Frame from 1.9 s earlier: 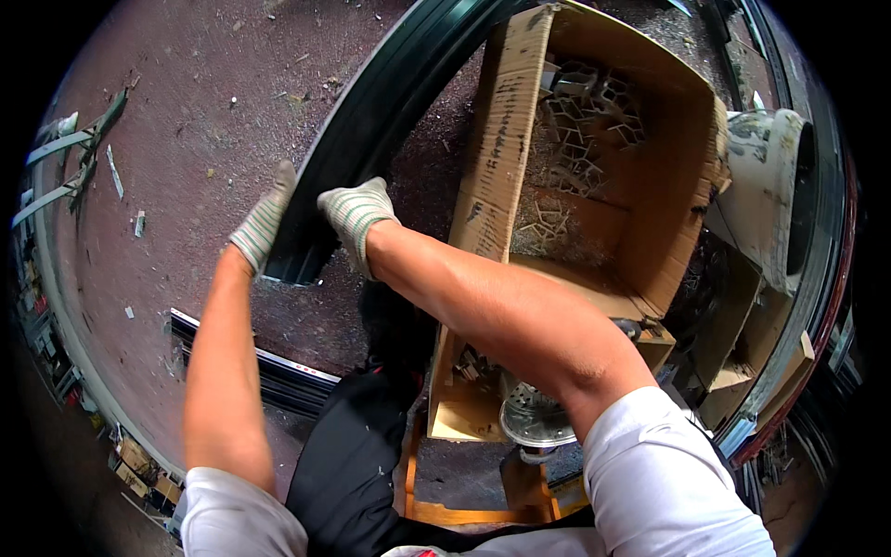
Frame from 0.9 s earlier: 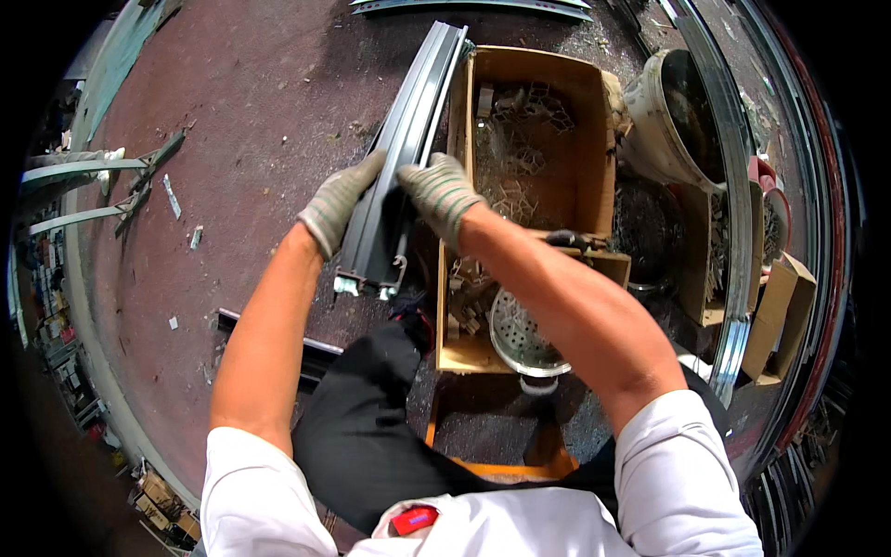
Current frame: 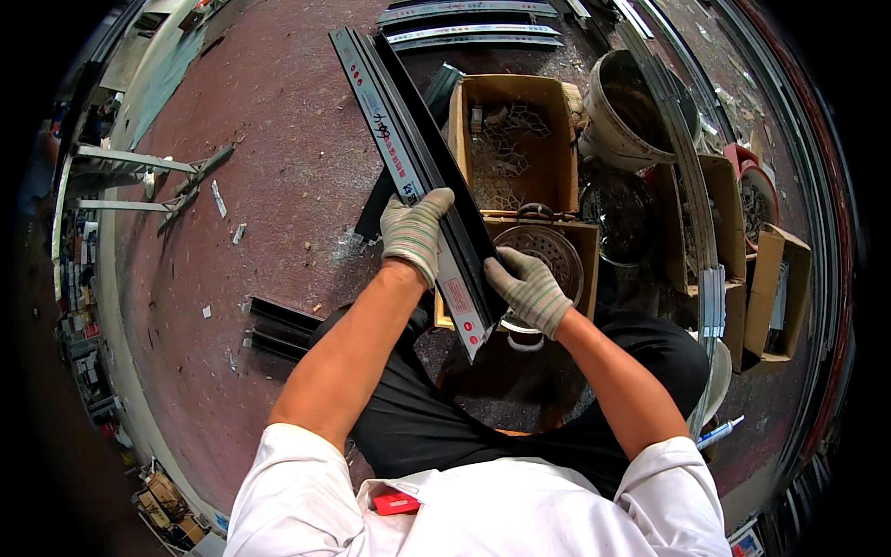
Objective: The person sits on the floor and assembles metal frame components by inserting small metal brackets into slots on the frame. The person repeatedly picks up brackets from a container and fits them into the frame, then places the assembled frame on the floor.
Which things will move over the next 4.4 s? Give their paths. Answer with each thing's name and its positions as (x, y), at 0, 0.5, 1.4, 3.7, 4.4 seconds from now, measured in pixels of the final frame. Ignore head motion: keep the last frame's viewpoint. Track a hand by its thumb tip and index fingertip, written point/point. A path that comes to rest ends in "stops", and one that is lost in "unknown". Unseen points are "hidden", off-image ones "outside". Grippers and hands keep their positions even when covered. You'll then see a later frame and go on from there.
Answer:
black and silver aluminium frame profile: (422, 178) (408, 143) (409, 189) hidden (397, 190)
left hand: (450, 194)/(433, 192) (449, 174)/(429, 170) (411, 126)/(415, 136) unknown
right hand: (489, 261)/(484, 259) (528, 294)/(542, 276) (521, 304)/(522, 294) (532, 295)/(533, 279) (526, 272)/(536, 268)

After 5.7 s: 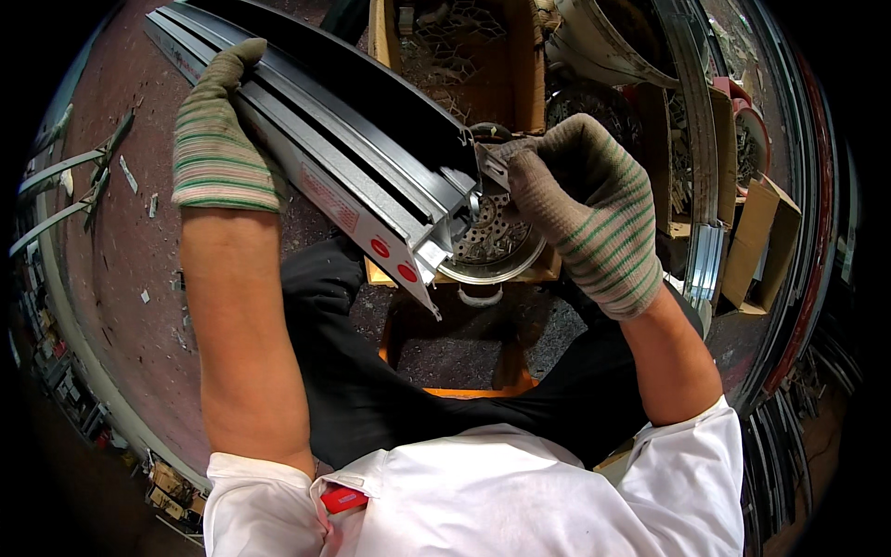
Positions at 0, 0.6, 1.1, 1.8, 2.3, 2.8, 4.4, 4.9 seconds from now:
black and silver aluminium frame profile: (299, 111) (304, 109) (305, 111) (302, 107) (301, 110) (278, 114) hidden hidden
small flat metal bracket: (493, 167) (495, 169) (485, 166) (472, 163) (467, 165) (474, 159) (446, 155) (450, 147)
right hand: (510, 162)/(520, 163) (509, 162)/(521, 164) (501, 171)/(516, 165) (480, 185)/(501, 179) (477, 190)/(488, 178) (491, 170)/(493, 163) (459, 177)/(468, 170) (459, 170)/(470, 162)

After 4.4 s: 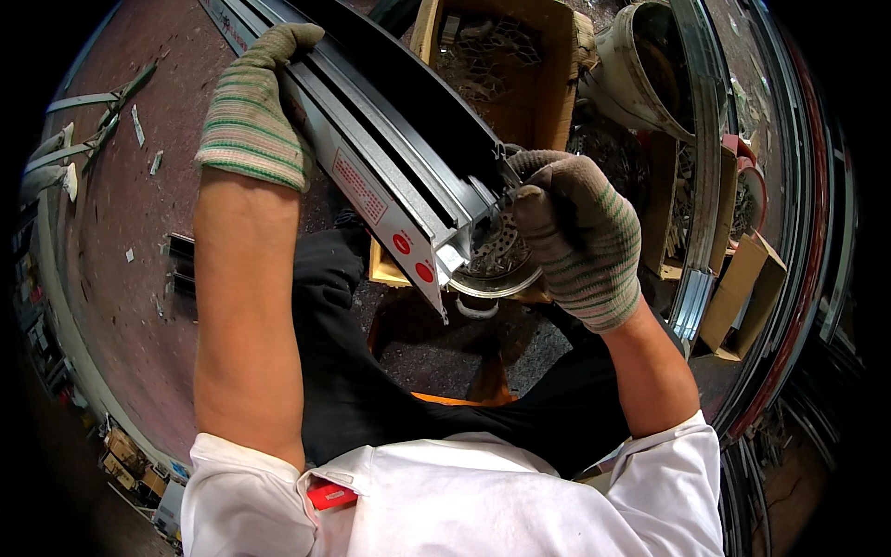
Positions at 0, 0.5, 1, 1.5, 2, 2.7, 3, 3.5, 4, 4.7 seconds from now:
black and silver aluminium frame profile: hidden hidden (362, 96) (330, 96) (287, 73) (312, 58) (317, 59) (312, 62) (339, 74) (337, 69)
small flat metal bracket: (508, 171) (513, 165) (517, 160) (498, 147) (393, 73) (401, 48) (398, 50) (399, 43) (443, 55) (538, 96)
narrow metal corner connector: hidden hidden hidden hidden hidden hidden hidden hidden (692, 349) (623, 250)
right hand: (516, 193)/(525, 189) (518, 188)/(528, 183) (514, 180)/(518, 174) (499, 180)/(509, 182) (662, 192)/(663, 193) (666, 336)/(695, 340) (662, 329)/(692, 331) (664, 334)/(692, 334) (684, 347)/(702, 351) (679, 310)/(629, 253)

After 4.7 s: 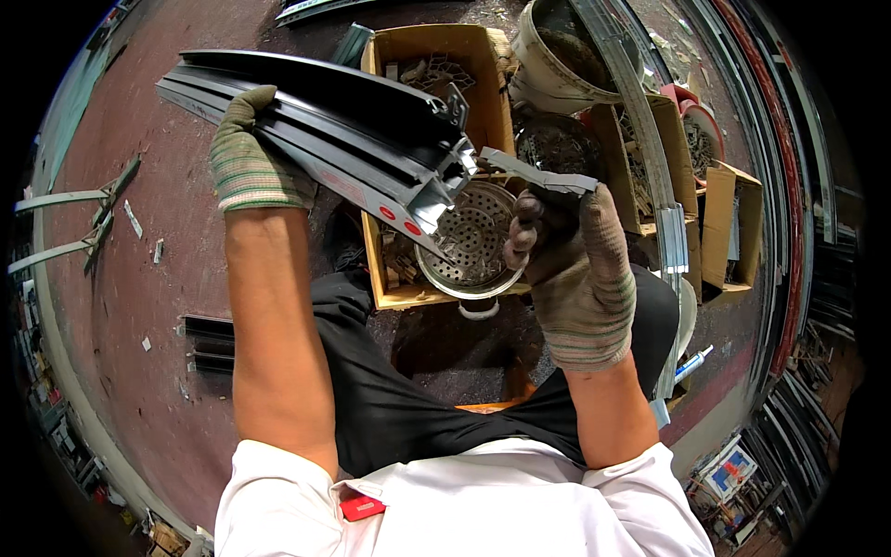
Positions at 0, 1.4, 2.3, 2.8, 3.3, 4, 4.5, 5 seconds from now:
black and silver aluminium frame profile: (306, 125) (290, 118) (279, 120) (290, 119) (271, 122) (274, 125) (279, 121) (287, 120)
small flat metal bracket: (457, 103) (461, 108) (446, 105) (445, 98) (385, 96) (363, 77) (375, 77) (431, 69)
narrow metal corner connector: (540, 175) (501, 175) (471, 162) (471, 143) (406, 127) (389, 121) (400, 117) (453, 107)
left hand: (268, 86)/(269, 93) (246, 85)/(251, 81) (238, 84)/(240, 84) (246, 83)/(247, 82) (234, 93)/(239, 89) (236, 99)/(239, 96) (236, 97)/(241, 94) (243, 93)/(242, 93)
right hand: (604, 199)/(550, 180) (552, 170)/(504, 187) (496, 155)/(479, 183) (511, 182)/(490, 174) (538, 183)/(533, 161) (659, 220)/(682, 214) (662, 213)/(684, 206) (630, 164)/(634, 166)

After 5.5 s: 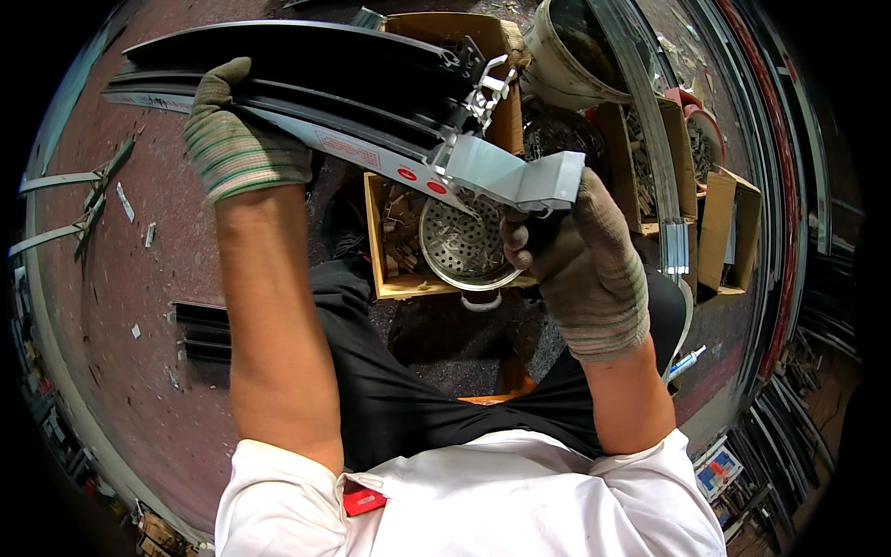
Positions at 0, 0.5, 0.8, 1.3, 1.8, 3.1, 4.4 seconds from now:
black and silver aluminium frame profile: (292, 95) (279, 90) (281, 90) (280, 85) (281, 86) (256, 99) (267, 103)
small flat metal bracket: (473, 53) (481, 63) (476, 66) (444, 47) (418, 34) hidden (403, 53)
narrow metal corner connector: (487, 91) (496, 95) (492, 98) (474, 89) (444, 75) (502, 111) (430, 80)
wide metal corner connector: (515, 177) (498, 181) (487, 169) (433, 140) (400, 122) (484, 153) (404, 130)
left hand: (246, 60)/(247, 62) (242, 57)/(243, 59) (242, 60)/(243, 63) (252, 62)/(247, 60) (239, 66)/(238, 66) (281, 77)/(281, 83) (228, 83)/(232, 87)
right hand: (595, 189)/(536, 172) (544, 175)/(502, 178) (526, 163)/(489, 183) (489, 225)/(483, 180) (502, 232)/(512, 221) (484, 273)/(486, 264) (499, 136)/(494, 128)

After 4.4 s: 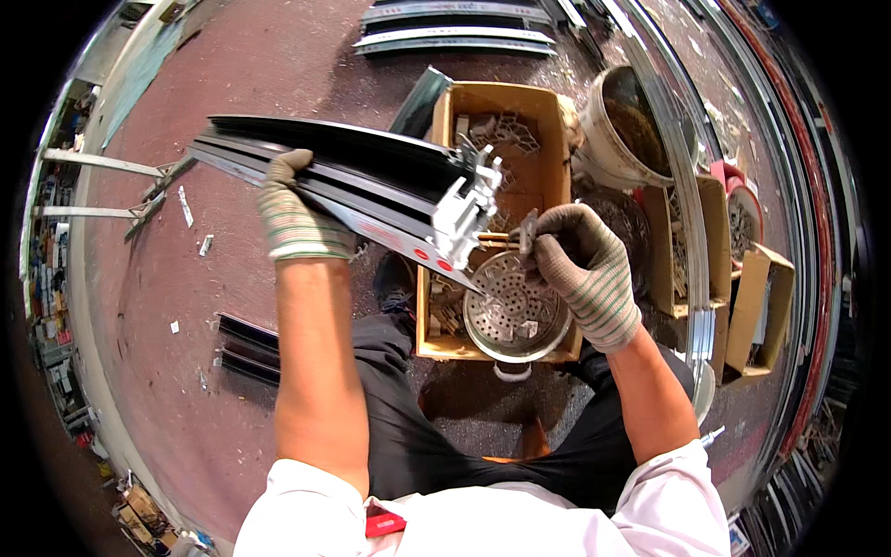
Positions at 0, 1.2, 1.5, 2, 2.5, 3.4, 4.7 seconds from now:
black and silver aluminium frame profile: (341, 174) (351, 165) (352, 179) (356, 175) (353, 175) (356, 176) (362, 176)
small flat metal bracket: (465, 145) hidden hidden (443, 136) (453, 133) (474, 132) (482, 132)
narrow metal corner connector: (487, 174) (476, 179) (474, 179) (464, 168) (475, 165) (493, 161) (504, 160)
wide metal corner connector: (461, 219) (450, 220) (440, 219) (419, 210) (432, 208) (466, 203) (481, 198)
small flat metal bracket: (528, 234) (546, 220) (548, 223) (556, 220) (551, 228) (526, 248) (517, 244)
left hand: (307, 149)/(310, 151) (329, 151)/(341, 151) (329, 155)/(336, 156) (326, 146)/(332, 149) (327, 146)/(328, 146) stops
right hand: (541, 240)/(538, 231) (565, 214)/(556, 211) (555, 226)/(550, 221) (581, 202)/(551, 230) (563, 227)/(557, 221) (523, 274)/(527, 255) (516, 268)/(516, 256)

